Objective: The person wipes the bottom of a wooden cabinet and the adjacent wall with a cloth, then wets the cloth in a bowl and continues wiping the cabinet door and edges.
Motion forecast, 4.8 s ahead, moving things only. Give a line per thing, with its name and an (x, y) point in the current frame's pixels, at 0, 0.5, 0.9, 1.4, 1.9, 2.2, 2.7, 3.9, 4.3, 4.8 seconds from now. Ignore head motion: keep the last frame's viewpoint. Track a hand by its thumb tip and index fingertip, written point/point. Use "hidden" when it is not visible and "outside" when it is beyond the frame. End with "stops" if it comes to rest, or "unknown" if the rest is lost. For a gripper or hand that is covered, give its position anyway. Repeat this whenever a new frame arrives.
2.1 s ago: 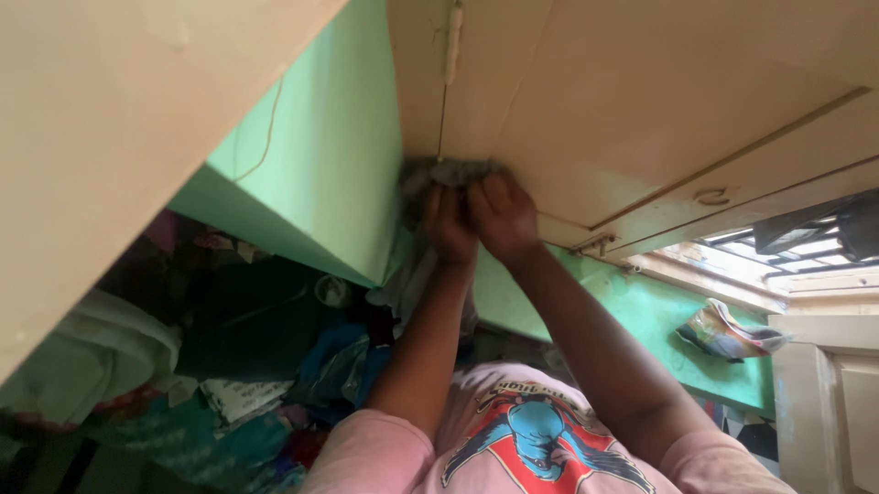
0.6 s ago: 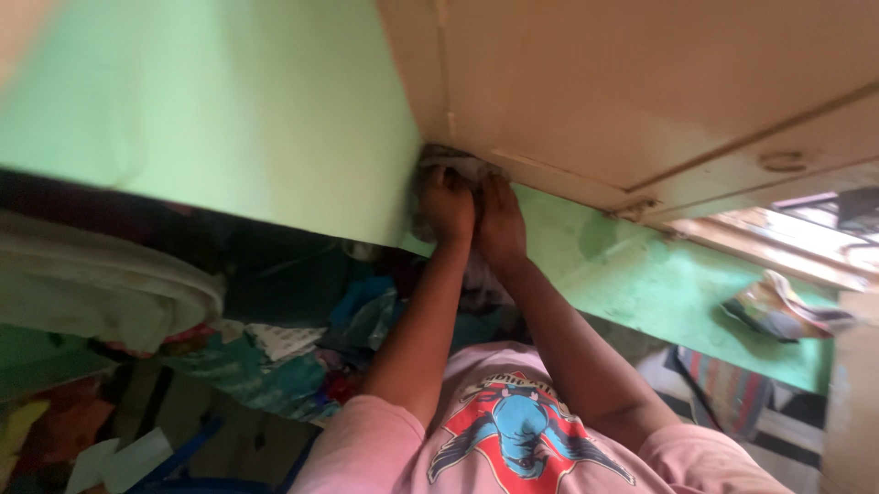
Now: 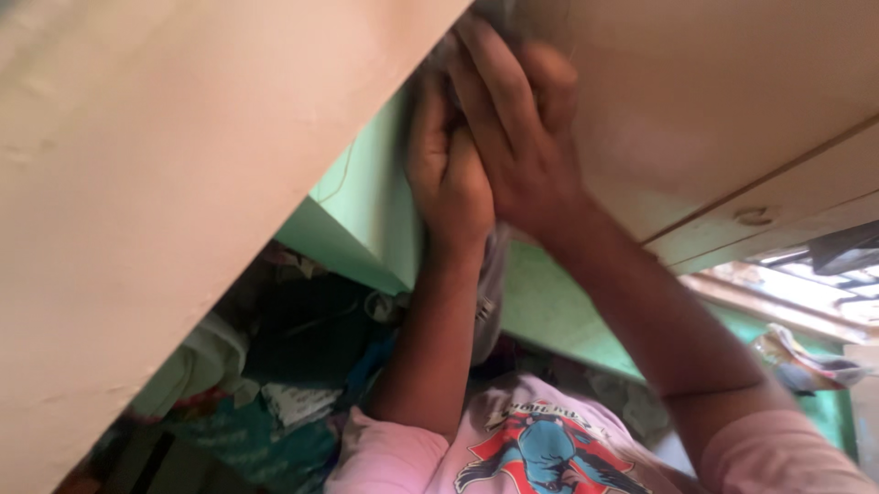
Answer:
grey cloth: (488, 288) (472, 46) (443, 146) (438, 287) (454, 282) (479, 287) (531, 283) (758, 369) (734, 350) (660, 310)
beige wooden panelled window shutter: (700, 123) (700, 123) (700, 123) (700, 123) (700, 123) (700, 123) (700, 123) (692, 133) (655, 110) (438, 191)
left hand: (464, 119)/(446, 59) (472, 106)/(462, 74) (473, 171)/(461, 159) (469, 229)/(466, 228) (506, 255)/(503, 254) (547, 266)/(544, 268) (630, 276)/(609, 267) (815, 223)/(809, 215) (780, 213)/(751, 217) (502, 333)/(454, 311)
right hand: (466, 118)/(466, 58) (487, 92)/(483, 69) (476, 173)/(463, 156) (475, 240)/(458, 214) (519, 257)/(520, 239) (565, 273)/(574, 256) (647, 290)/(655, 283) (822, 331)/(811, 293) (793, 313)/(769, 287) (719, 274)/(693, 258)

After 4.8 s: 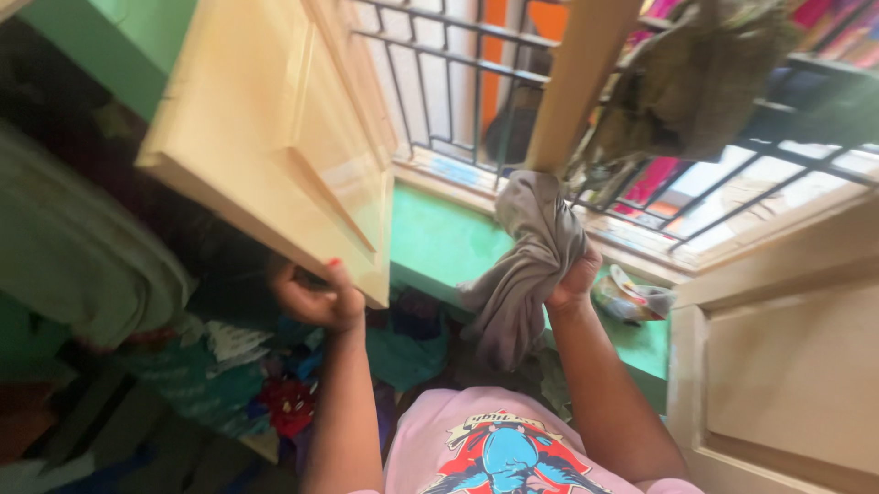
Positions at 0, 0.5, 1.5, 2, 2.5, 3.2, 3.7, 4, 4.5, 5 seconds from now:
grey cloth: (529, 261) (367, 227) (158, 261) (316, 246) (458, 253) (440, 268) (430, 239) (430, 241) (437, 246) (446, 255)
beige wooden panelled window shutter: (282, 137) (186, 178) (183, 162) (210, 183) stops
left hand: (337, 266)/(299, 249) (223, 280)/(205, 268) (139, 322)/(135, 290) (298, 265)/(277, 244) (441, 236)/(433, 221) (421, 219)/(399, 203) (418, 216)/(407, 203) (416, 214)/(406, 200) (426, 210)/(411, 200) (425, 208)/(420, 205)
right hand: (578, 226)/(554, 211) (375, 205)/(346, 177) (159, 281)/(107, 257) (342, 247)/(322, 215) (476, 217)/(471, 193) (398, 168)/(400, 140) (411, 191)/(392, 168) (401, 182)/(390, 163) (406, 187)/(394, 163) (414, 185)/(407, 174)

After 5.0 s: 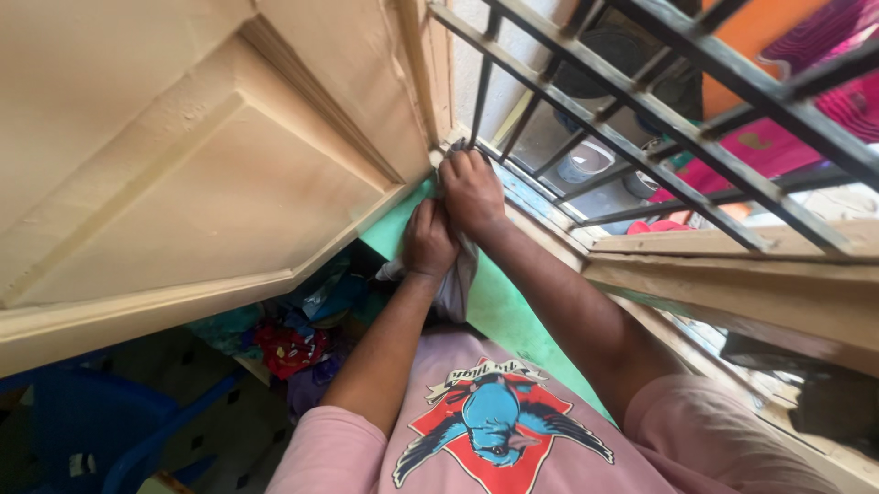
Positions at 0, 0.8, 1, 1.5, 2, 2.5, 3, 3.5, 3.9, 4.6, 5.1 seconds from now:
grey cloth: (460, 268) (459, 240) (457, 266) (455, 254) (450, 254) (415, 34) (471, 141) (464, 218) (453, 203) (441, 200) (450, 206)
left hand: (452, 208)/(447, 201) (455, 206)/(447, 200) (455, 208)/(448, 194) (450, 204)/(441, 198) (441, 206)/(433, 184) (432, 127)/(395, 85) (414, 39)/(395, 15) (442, 129)/(399, 112) (456, 191)/(429, 171) (415, 173)/(404, 155) (444, 197)/(428, 179)
right hand: (446, 178)/(443, 164) (447, 173)/(435, 144) (444, 166)/(437, 145) (437, 176)/(436, 145) (430, 151)/(425, 139) (402, 6)/outside outside (404, 71)/(386, 26) (428, 158)/(416, 139) (425, 111)/(407, 71) (425, 140)/(421, 118)

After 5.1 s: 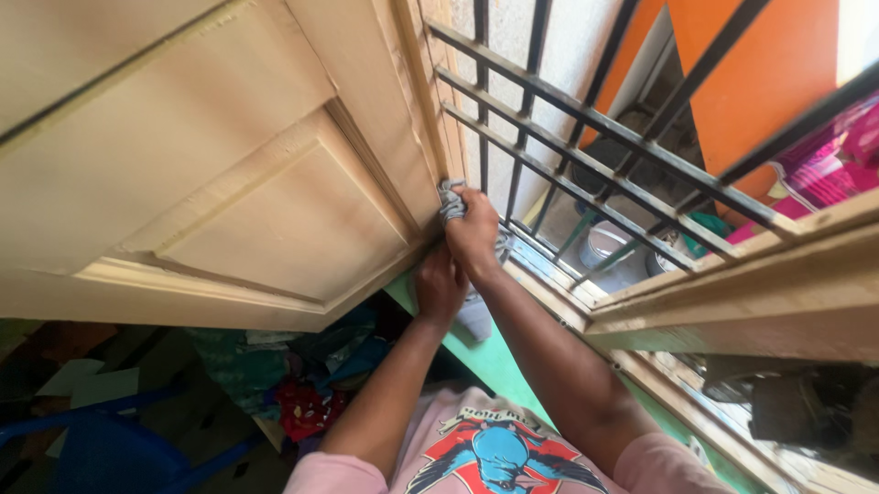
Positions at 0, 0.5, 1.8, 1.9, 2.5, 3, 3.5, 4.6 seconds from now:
grey cloth: (467, 261) (470, 255) (277, 452) (279, 488) outside outside outside outside
left hand: (464, 253)/(452, 236) (483, 260)/(469, 240) (296, 491)/(249, 454) outside/(260, 476) outside outside outside outside
right hand: (455, 204)/(456, 186) (465, 225)/(451, 194) (277, 435)/(250, 405) (276, 485)/(240, 457) outside (324, 486)/(313, 482) (335, 479)/(329, 480) outside

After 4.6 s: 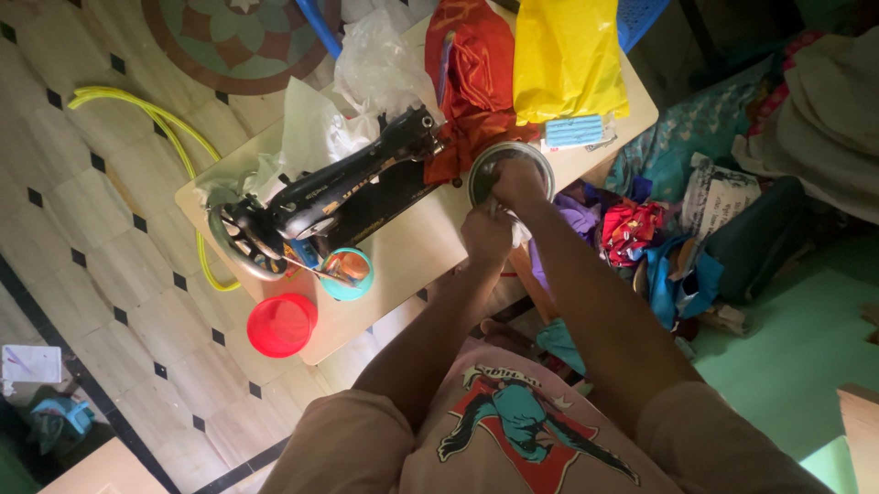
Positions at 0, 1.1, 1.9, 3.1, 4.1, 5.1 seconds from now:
grey cloth: (503, 209) (500, 164) (472, 156) (488, 197) outside outside
left hand: (499, 209)/(500, 200) (509, 186)/(501, 162) (469, 164)/(484, 159) (480, 209)/(475, 205) outside outside
right hand: (498, 184)/(498, 177) (493, 146)/(485, 140) (465, 122)/(468, 119) (488, 198)/(482, 177) outside outside

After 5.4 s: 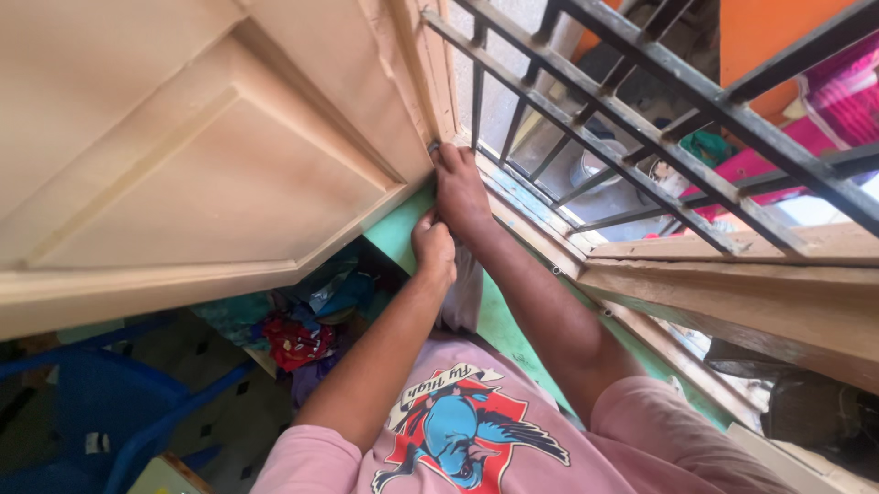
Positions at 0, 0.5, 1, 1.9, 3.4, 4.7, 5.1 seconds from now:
grey cloth: (464, 272) (459, 295) (452, 294) (453, 287) (435, 278) (411, 161) (375, 115)
left hand: (446, 220)/(448, 199) (441, 243)/(445, 219) (438, 238)/(435, 212) (441, 223)/(439, 212) (424, 196)/(424, 181) outside outside
right hand: (443, 180)/(433, 155) (449, 206)/(450, 190) (442, 213)/(441, 190) (444, 215)/(441, 184) (430, 206)/(434, 179) outside outside

